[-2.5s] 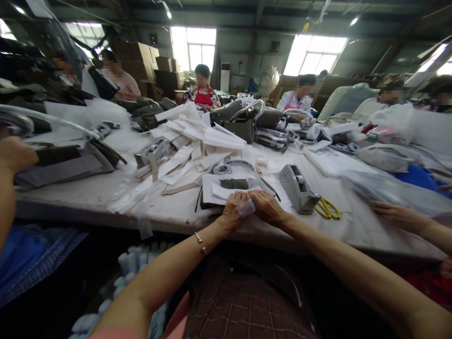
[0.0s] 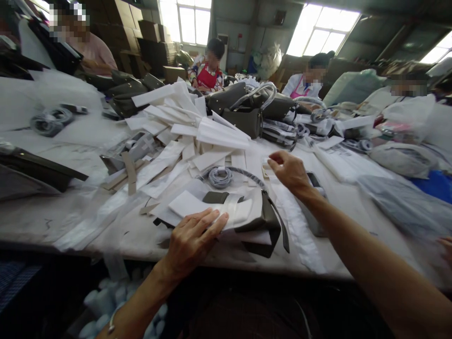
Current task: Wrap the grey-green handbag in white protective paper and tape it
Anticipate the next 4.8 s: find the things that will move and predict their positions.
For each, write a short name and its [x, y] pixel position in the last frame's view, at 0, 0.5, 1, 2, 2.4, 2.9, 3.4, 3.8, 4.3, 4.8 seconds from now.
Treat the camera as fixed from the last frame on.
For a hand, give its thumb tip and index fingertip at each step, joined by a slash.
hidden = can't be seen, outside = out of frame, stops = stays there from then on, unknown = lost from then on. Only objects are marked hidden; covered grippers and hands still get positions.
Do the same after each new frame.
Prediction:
translucent white paper strip: [239, 207] [240, 222] [241, 239] [257, 236] [257, 238] [257, 241] [259, 237] [252, 216] stops
left hand: [215, 230]/[227, 219] [205, 229]/[215, 212] [224, 226]/[237, 215] [241, 237]/[253, 226] [252, 245]/[254, 227] [247, 244]/[256, 233] [249, 245]/[257, 235] [254, 247]/[256, 236] [250, 238]/[256, 231] [252, 238]/[254, 233]

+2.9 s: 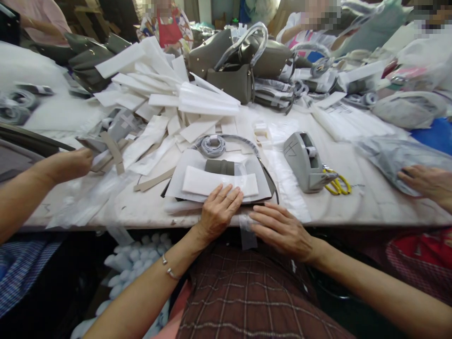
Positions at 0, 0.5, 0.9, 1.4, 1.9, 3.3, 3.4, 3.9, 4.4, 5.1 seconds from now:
translucent white paper strip: [246, 202] [247, 199] [240, 181] [239, 180] [240, 180] [238, 180] [238, 180] stops
left hand: [235, 205]/[244, 196] [237, 206]/[244, 197] [242, 208]/[243, 198] [238, 201]/[243, 194] [240, 201]/[241, 195] [238, 200]/[239, 190] [236, 199]/[241, 191] [244, 210]/[246, 196] [243, 207]/[249, 196] [241, 205]/[250, 194]
right hand: [261, 230]/[249, 226] [251, 222]/[243, 226] [244, 194]/[242, 198] [241, 184]/[243, 186] [243, 203]/[242, 189] [239, 186]/[245, 189] [240, 186]/[244, 190] [240, 186]/[244, 188] [313, 157]/[313, 158] [337, 158]/[337, 165]

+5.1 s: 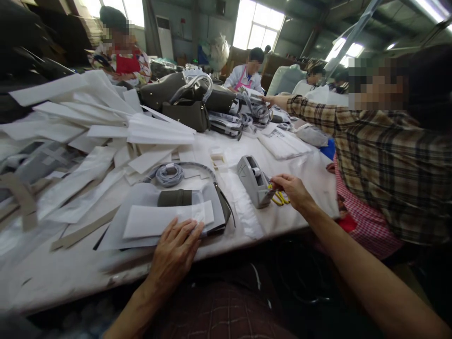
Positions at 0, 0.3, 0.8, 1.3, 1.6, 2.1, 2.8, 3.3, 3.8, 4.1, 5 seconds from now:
translucent white paper strip: [200, 213] [200, 213] [200, 213] [200, 213] [200, 213] [194, 195] [196, 201] [197, 200] [199, 199] [202, 199] [188, 206]
left hand: [196, 238]/[204, 224] [196, 239]/[204, 226] [194, 242]/[204, 226] [193, 242]/[203, 226] [192, 243]/[199, 228] [143, 245]/[154, 225] [140, 253]/[152, 235] [134, 246]/[149, 229] [131, 238]/[147, 220] [140, 240]/[151, 221] [131, 243]/[143, 229]
right hand: [271, 178]/[273, 183] [274, 204]/[280, 209] [201, 220]/[203, 222] [199, 204]/[195, 195] [191, 223]/[185, 213] [205, 215]/[190, 209] [167, 233]/[154, 221] [159, 228]/[153, 217] [156, 235]/[149, 213] [158, 224]/[160, 222] [234, 194]/[235, 190]

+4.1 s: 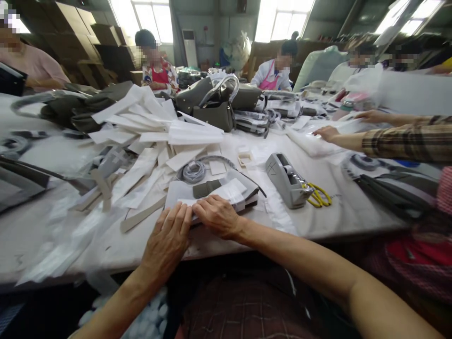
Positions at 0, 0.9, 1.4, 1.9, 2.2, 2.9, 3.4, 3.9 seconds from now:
translucent white paper strip: [234, 193] [223, 199] [223, 199] [223, 199] [223, 199] [223, 199] [223, 199] hidden
translucent white paper strip: hidden hidden [264, 192] [162, 294] [189, 210] [196, 208] [189, 205] [188, 228]
left hand: [183, 225]/[192, 209] [176, 226]/[185, 216] [176, 228]/[185, 218] [177, 231]/[183, 219] [172, 233]/[174, 217] [176, 229]/[169, 213] [180, 228]/[177, 211] [180, 230]/[187, 217]
right hand: [197, 213]/[197, 211] [263, 192]/[264, 187] [258, 186]/[268, 192] [175, 270]/[186, 262] [201, 179]/[201, 181] [177, 175]/[171, 168] [207, 219]/[188, 219] [192, 211]/[189, 205]

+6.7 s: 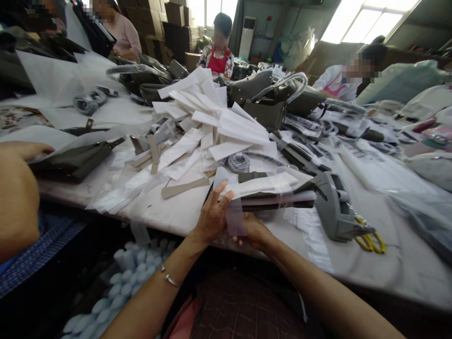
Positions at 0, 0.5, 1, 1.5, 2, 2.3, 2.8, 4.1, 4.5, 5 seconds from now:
grey-green handbag with white padding: [263, 190] [264, 190] [266, 186] [267, 185] [259, 168] [257, 165] [264, 183] [263, 195] stops
translucent white paper strip: [284, 186] [284, 191] [284, 187] [284, 186] [274, 167] [272, 162] [278, 182] [283, 199] stops
translucent white paper strip: [233, 207] [233, 202] [233, 198] [232, 193] [220, 178] [219, 175] [228, 193] [238, 212] [241, 203] [238, 203]
left hand: [225, 203]/[233, 194] [221, 200]/[240, 191] [218, 194]/[238, 183] [222, 191]/[237, 180] [223, 182]/[228, 166] [224, 180]/[226, 164] [223, 191]/[235, 178] [232, 225]/[240, 210] [236, 214]/[241, 212] [234, 213]/[239, 209]
right hand: [225, 222]/[227, 230] [237, 248]/[237, 256] [262, 233]/[261, 236] [304, 213]/[303, 217] [237, 205]/[241, 190] [230, 196]/[229, 196] [235, 216]/[235, 227] [240, 214]/[239, 229] [248, 200]/[245, 212] [238, 214]/[237, 208]

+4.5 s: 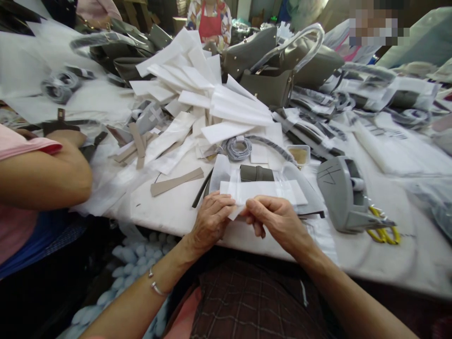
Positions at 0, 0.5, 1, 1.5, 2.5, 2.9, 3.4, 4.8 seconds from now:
translucent white paper strip: [237, 202] [233, 201] [237, 205] [232, 191] [231, 185] stops
left hand: [232, 213]/[238, 210] [229, 213]/[236, 207] [234, 211]/[233, 213] [233, 207]/[228, 212] [238, 214]/[244, 201] stops
right hand: [245, 202]/[241, 214] [235, 214]/[233, 207] [249, 223]/[235, 230] [236, 195]/[237, 202] [255, 184]/[255, 180] [393, 207]/[388, 212] [407, 209]/[404, 212] [233, 189]/[233, 176]

